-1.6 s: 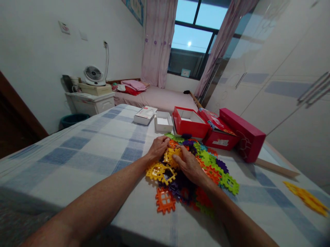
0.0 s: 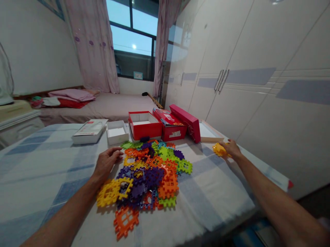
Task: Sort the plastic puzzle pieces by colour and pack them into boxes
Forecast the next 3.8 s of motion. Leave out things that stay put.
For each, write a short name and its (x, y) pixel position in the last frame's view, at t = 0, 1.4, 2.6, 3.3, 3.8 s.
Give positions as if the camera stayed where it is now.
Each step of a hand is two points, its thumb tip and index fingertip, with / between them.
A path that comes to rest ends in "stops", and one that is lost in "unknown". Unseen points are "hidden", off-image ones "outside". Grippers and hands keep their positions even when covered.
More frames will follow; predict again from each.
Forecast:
bunch of yellow puzzle pieces: (113, 191) (113, 191) (103, 204) (112, 180) (92, 213)
left hand: (123, 152)/(123, 149) (123, 160)/(124, 151) (117, 147)/(122, 145) (108, 146)/(113, 143) (104, 147)/(109, 142)

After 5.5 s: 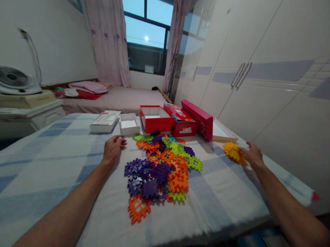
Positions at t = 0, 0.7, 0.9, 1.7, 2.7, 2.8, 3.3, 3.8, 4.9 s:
yellow puzzle piece: hidden hidden hidden hidden (150, 157) (149, 156) (148, 143) (166, 143) hidden
left hand: (124, 138)/(125, 137) (142, 147)/(144, 151) (146, 151)/(149, 148) (134, 142)/(136, 144) (153, 161)/(157, 154) (152, 161)/(155, 154) (145, 148)/(149, 136) (152, 151)/(153, 137) (133, 139)/(136, 140)
right hand: (239, 147)/(245, 142) (163, 152)/(161, 148) (161, 154)/(158, 149) (159, 151)/(161, 154) (170, 145)/(168, 142) (167, 148)/(164, 146) (164, 147)/(160, 142) (174, 142)/(169, 136) (188, 162)/(191, 154)

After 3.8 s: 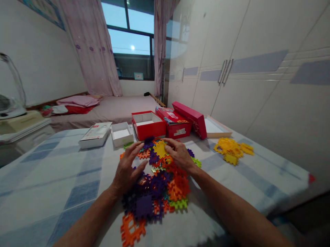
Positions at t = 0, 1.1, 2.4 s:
bunch of lime green puzzle pieces: (196, 163) (188, 162) (178, 153)
left hand: (145, 159)/(145, 145) (125, 149)/(130, 150) (126, 150)/(131, 152)
right hand: (168, 146)/(162, 141) (186, 165)/(187, 155) (177, 157)/(176, 146)

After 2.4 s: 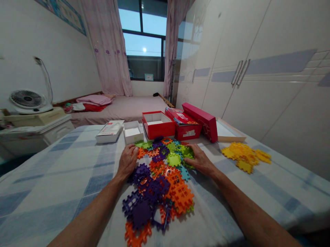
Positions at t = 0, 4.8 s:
bunch of lime green puzzle pieces: (187, 154) (284, 175)
right hand: (186, 158)/(185, 147) (288, 166)/(288, 165)

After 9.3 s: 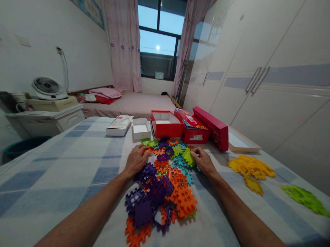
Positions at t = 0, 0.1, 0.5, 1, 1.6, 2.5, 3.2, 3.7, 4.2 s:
bunch of lime green puzzle pieces: (189, 157) (184, 159) (193, 159) (193, 166) (181, 157) (185, 149) (188, 145) (279, 170) (287, 182)
right hand: (191, 152)/(193, 154) (187, 154)/(188, 156) (196, 149)/(197, 150) (191, 165)/(192, 160) (178, 154)/(181, 155) (186, 147)/(186, 147) (191, 139)/(188, 141) (276, 163)/(277, 162) (292, 173)/(291, 173)

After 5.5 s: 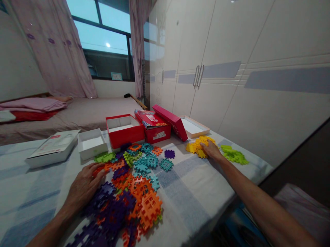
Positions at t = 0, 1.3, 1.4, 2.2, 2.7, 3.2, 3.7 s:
bunch of lime green puzzle pieces: (131, 158) (128, 156) (130, 156) (140, 152) (137, 154) (142, 148) (143, 148)
right hand: (201, 142)/(205, 141) (128, 160)/(128, 159) (130, 159)/(129, 159) (142, 153)/(145, 152) (139, 156)/(139, 151) (143, 151)/(142, 148) (145, 150)/(145, 151)

